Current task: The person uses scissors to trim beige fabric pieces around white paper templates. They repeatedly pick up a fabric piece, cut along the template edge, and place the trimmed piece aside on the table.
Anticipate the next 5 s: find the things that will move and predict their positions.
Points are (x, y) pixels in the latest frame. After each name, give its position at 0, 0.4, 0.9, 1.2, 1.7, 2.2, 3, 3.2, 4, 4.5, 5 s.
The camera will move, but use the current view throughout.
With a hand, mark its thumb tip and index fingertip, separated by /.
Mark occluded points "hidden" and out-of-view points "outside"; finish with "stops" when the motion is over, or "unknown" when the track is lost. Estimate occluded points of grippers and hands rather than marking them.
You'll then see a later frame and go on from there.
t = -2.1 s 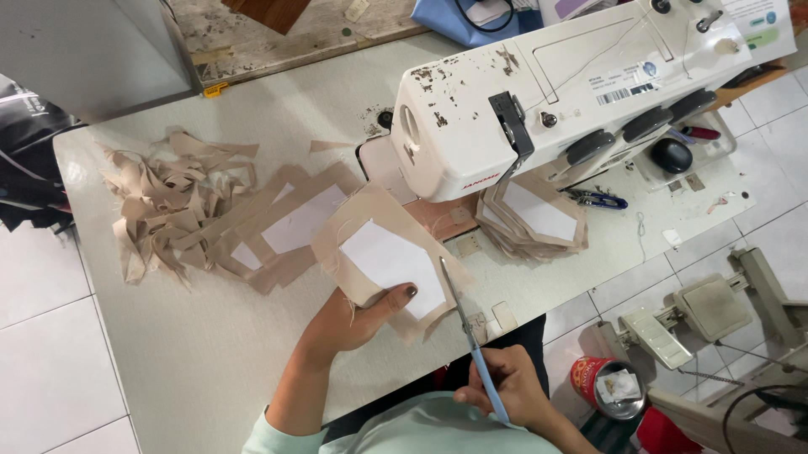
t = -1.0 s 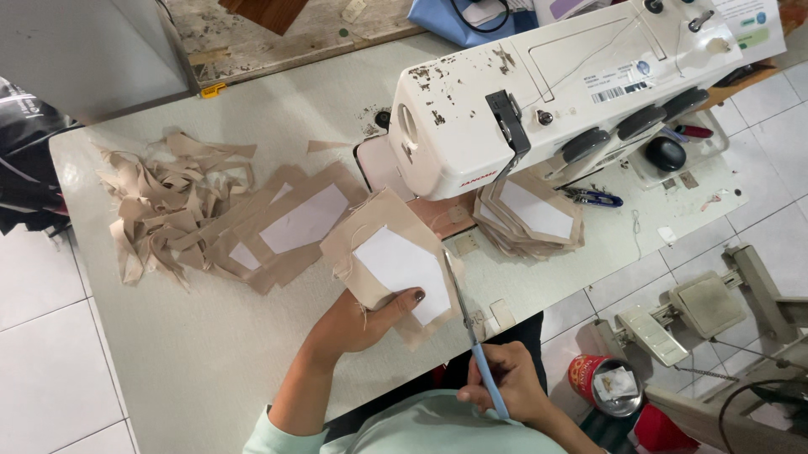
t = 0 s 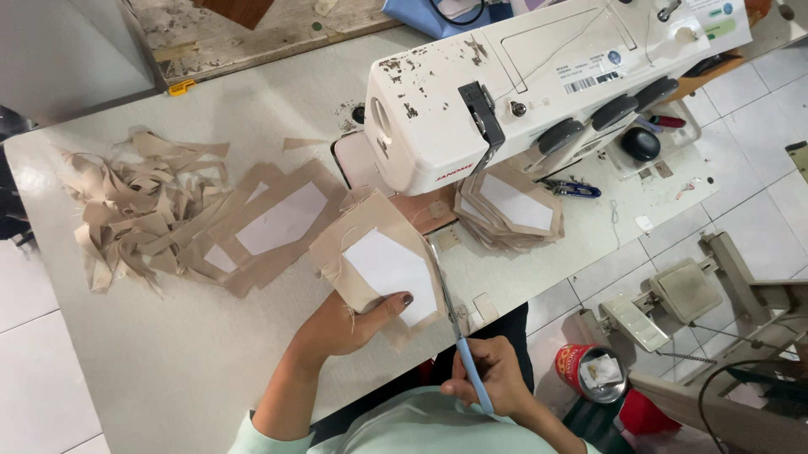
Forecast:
beige fabric piece with white template: (385, 271) (377, 261) (379, 266) (383, 272) (379, 270) (379, 271) (388, 276) (395, 281) (396, 284) (396, 287) (374, 288)
left hand: (406, 306)/(412, 301) (401, 288)/(409, 278) (386, 270)/(384, 288) (390, 277)/(394, 280) (387, 276)/(393, 273) (389, 278)/(392, 269) (396, 285)/(400, 277) (404, 291)/(406, 287) (406, 292)/(409, 283) (407, 295)/(409, 285) (379, 278)/(385, 285)
right hand: (441, 392)/(463, 392) (432, 383)/(461, 390) (445, 405)/(460, 394) (440, 402)/(457, 392) (432, 391)/(459, 393) (433, 400)/(455, 395) (427, 386)/(456, 389) (436, 393)/(458, 389) (430, 383)/(456, 389) (428, 381)/(454, 388) (467, 412)/(473, 401)

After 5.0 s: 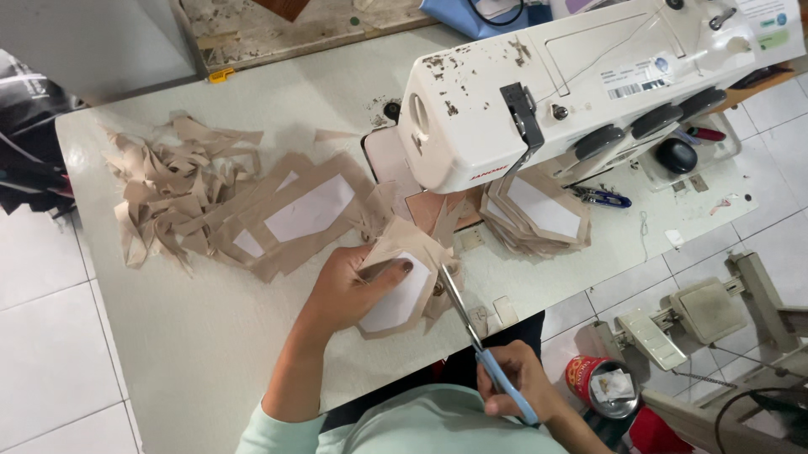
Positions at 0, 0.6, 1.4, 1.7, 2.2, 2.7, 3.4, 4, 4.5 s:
beige fabric piece with white template: (399, 282) (400, 303) (397, 302) (402, 309) (400, 311) (402, 318) (400, 321) stops
left hand: (405, 273)/(410, 280) (413, 297)/(413, 307) (413, 287)/(413, 297) (421, 296)/(405, 313) (420, 285)/(391, 307) (425, 296)/(418, 314) (429, 301)/(407, 319) (432, 306)/(425, 322) (432, 308)/(389, 315)
right hand: (485, 413)/(489, 403) (487, 416)/(503, 402) (478, 413)/(506, 409) (480, 413)/(499, 403) (471, 405)/(500, 401) (462, 400)/(494, 399) (459, 398)/(491, 397) (464, 397)/(487, 395) (465, 403)/(494, 398)

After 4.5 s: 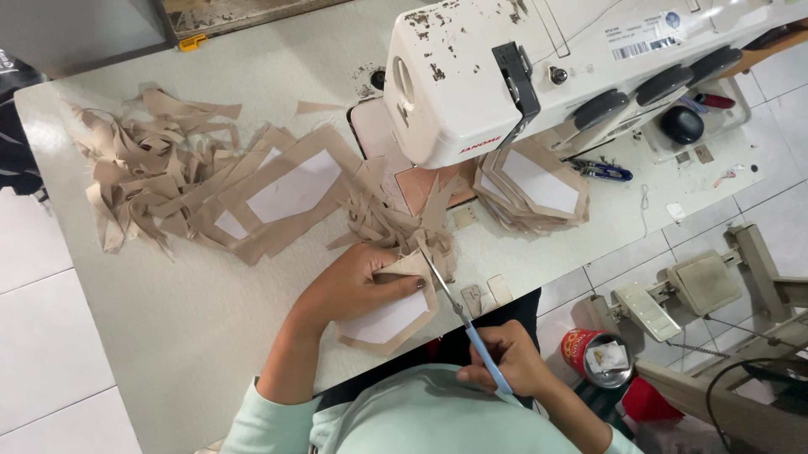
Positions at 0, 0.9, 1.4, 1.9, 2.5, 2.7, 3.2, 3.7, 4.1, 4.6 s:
blue-handled scissors: (467, 324) (494, 350) (612, 288) (588, 289) (542, 294) (541, 295) (484, 315) (457, 324) stops
beige fabric piece with white template: (388, 306) (373, 310) (525, 211) (529, 173) stops
beige fabric piece with white template: (293, 187) (293, 187) (293, 187) (293, 187) (299, 183) (275, 173) (338, 206) (359, 223) (348, 232) (331, 240)
left hand: (422, 289)/(377, 297) (395, 284)/(385, 301) (509, 211)/(513, 195) (411, 232)/(422, 219) (299, 201)/(277, 183) (269, 194)/(253, 186) (347, 217)/(346, 204) (390, 241)/(373, 211) (356, 233)/(370, 222) (384, 242)/(378, 224)
right hand: (457, 383)/(486, 378) (535, 419)/(516, 398) (617, 355)/(585, 351) (576, 348)/(562, 346) (533, 352)/(527, 348) (530, 354)/(525, 350) (472, 377)/(486, 367) (451, 391)/(460, 372) (443, 390)/(454, 373) (435, 393)/(453, 375)

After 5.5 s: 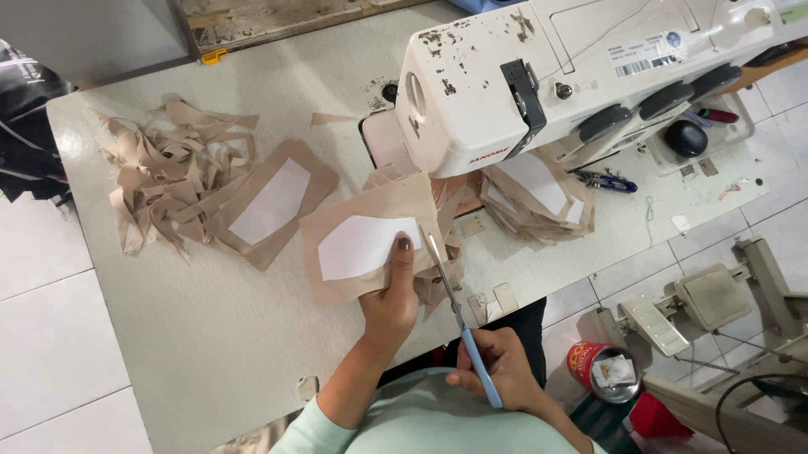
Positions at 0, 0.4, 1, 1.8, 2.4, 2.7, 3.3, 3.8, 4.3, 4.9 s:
beige fabric piece with white template: (369, 243) (366, 240) (383, 246) (389, 255) (389, 259) (397, 265) (397, 267) (404, 269) (407, 269) (374, 238)
left hand: (405, 252)/(393, 223) (398, 250)/(384, 224) (413, 259)/(403, 234) (422, 267)/(422, 251) (423, 269)/(421, 244) (431, 275)/(435, 266) (431, 276)/(431, 261) (443, 282)/(443, 270) (443, 280)/(444, 277) (388, 252)/(374, 226)
right hand: (446, 383)/(470, 379) (442, 381)/(471, 388) (452, 389)/(474, 383) (450, 390)/(471, 383) (444, 381)/(474, 386) (455, 394)/(473, 384) (445, 376)/(473, 381) (460, 390)/(476, 382) (451, 376)/(474, 379) (464, 399)/(482, 391)

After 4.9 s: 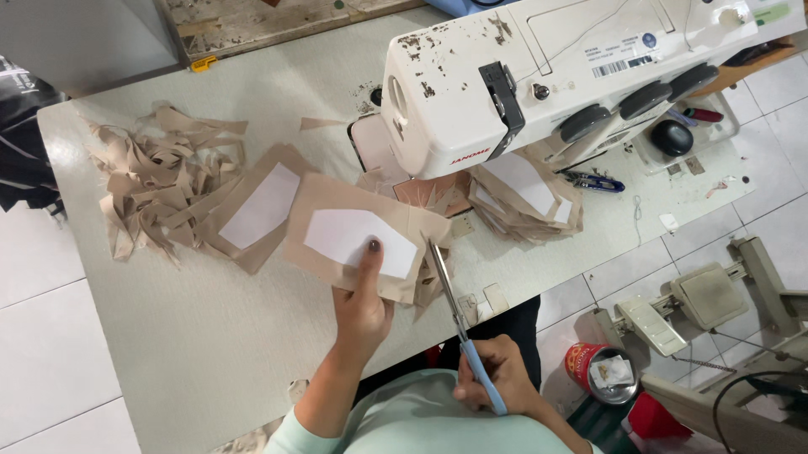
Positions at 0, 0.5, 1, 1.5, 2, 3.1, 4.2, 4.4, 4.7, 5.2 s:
blue-handled scissors: (465, 338) (473, 346) (472, 337) (470, 333) (472, 335) (478, 333) stops
beige fabric piece with white template: (361, 241) (361, 238) (378, 240) (383, 241) (383, 243) (395, 253) (404, 260) (404, 260) stops
left hand: (376, 255)/(363, 229) (378, 256)/(371, 218) (400, 262)/(403, 222) (409, 265)/(413, 224) (414, 267)/(421, 223) (426, 284)/(422, 250) (434, 288)/(433, 260) (433, 288)/(436, 266) (439, 292)/(443, 272) (428, 281)/(437, 268)
right hand: (454, 400)/(472, 392) (478, 415)/(487, 399) (473, 404)/(478, 389) (462, 397)/(477, 388) (468, 401)/(478, 389) (469, 399)/(482, 387) (456, 382)/(484, 383) (458, 385)/(485, 387) (464, 384)/(485, 384) (454, 378)/(483, 385)

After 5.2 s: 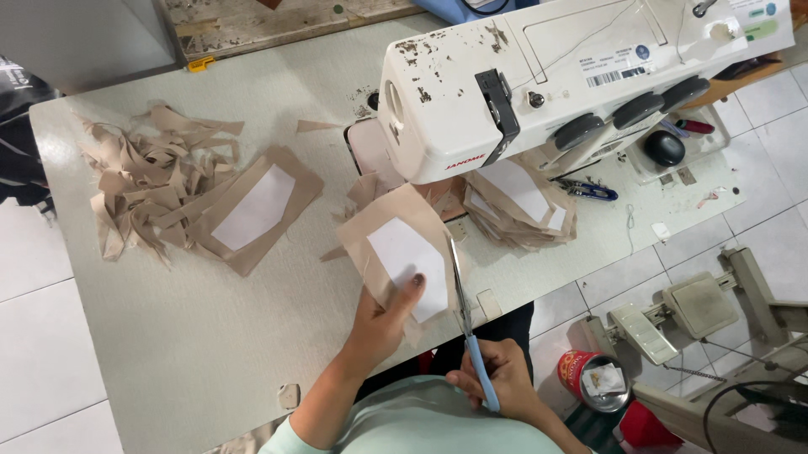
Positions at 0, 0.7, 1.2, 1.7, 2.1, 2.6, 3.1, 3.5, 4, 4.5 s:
beige fabric piece with white template: (404, 262) (413, 272) (409, 275) (407, 275) (414, 286) (414, 287) (423, 297) (421, 296) (426, 305) (424, 302)
left hand: (421, 283)/(430, 270) (415, 288)/(429, 282) (410, 288)/(425, 269) (406, 289)/(422, 271) (411, 288)/(426, 296) (409, 290)/(426, 292) (420, 296)/(438, 289) (417, 295)/(433, 293) stops
right hand: (446, 382)/(475, 389) (469, 409)/(481, 392) (462, 402)/(481, 394) (452, 395)/(481, 399) (461, 410)/(478, 400) (448, 396)/(475, 398) (459, 402)/(475, 391) (443, 389)/(473, 393) (454, 394)/(471, 389) (444, 382)/(472, 389)

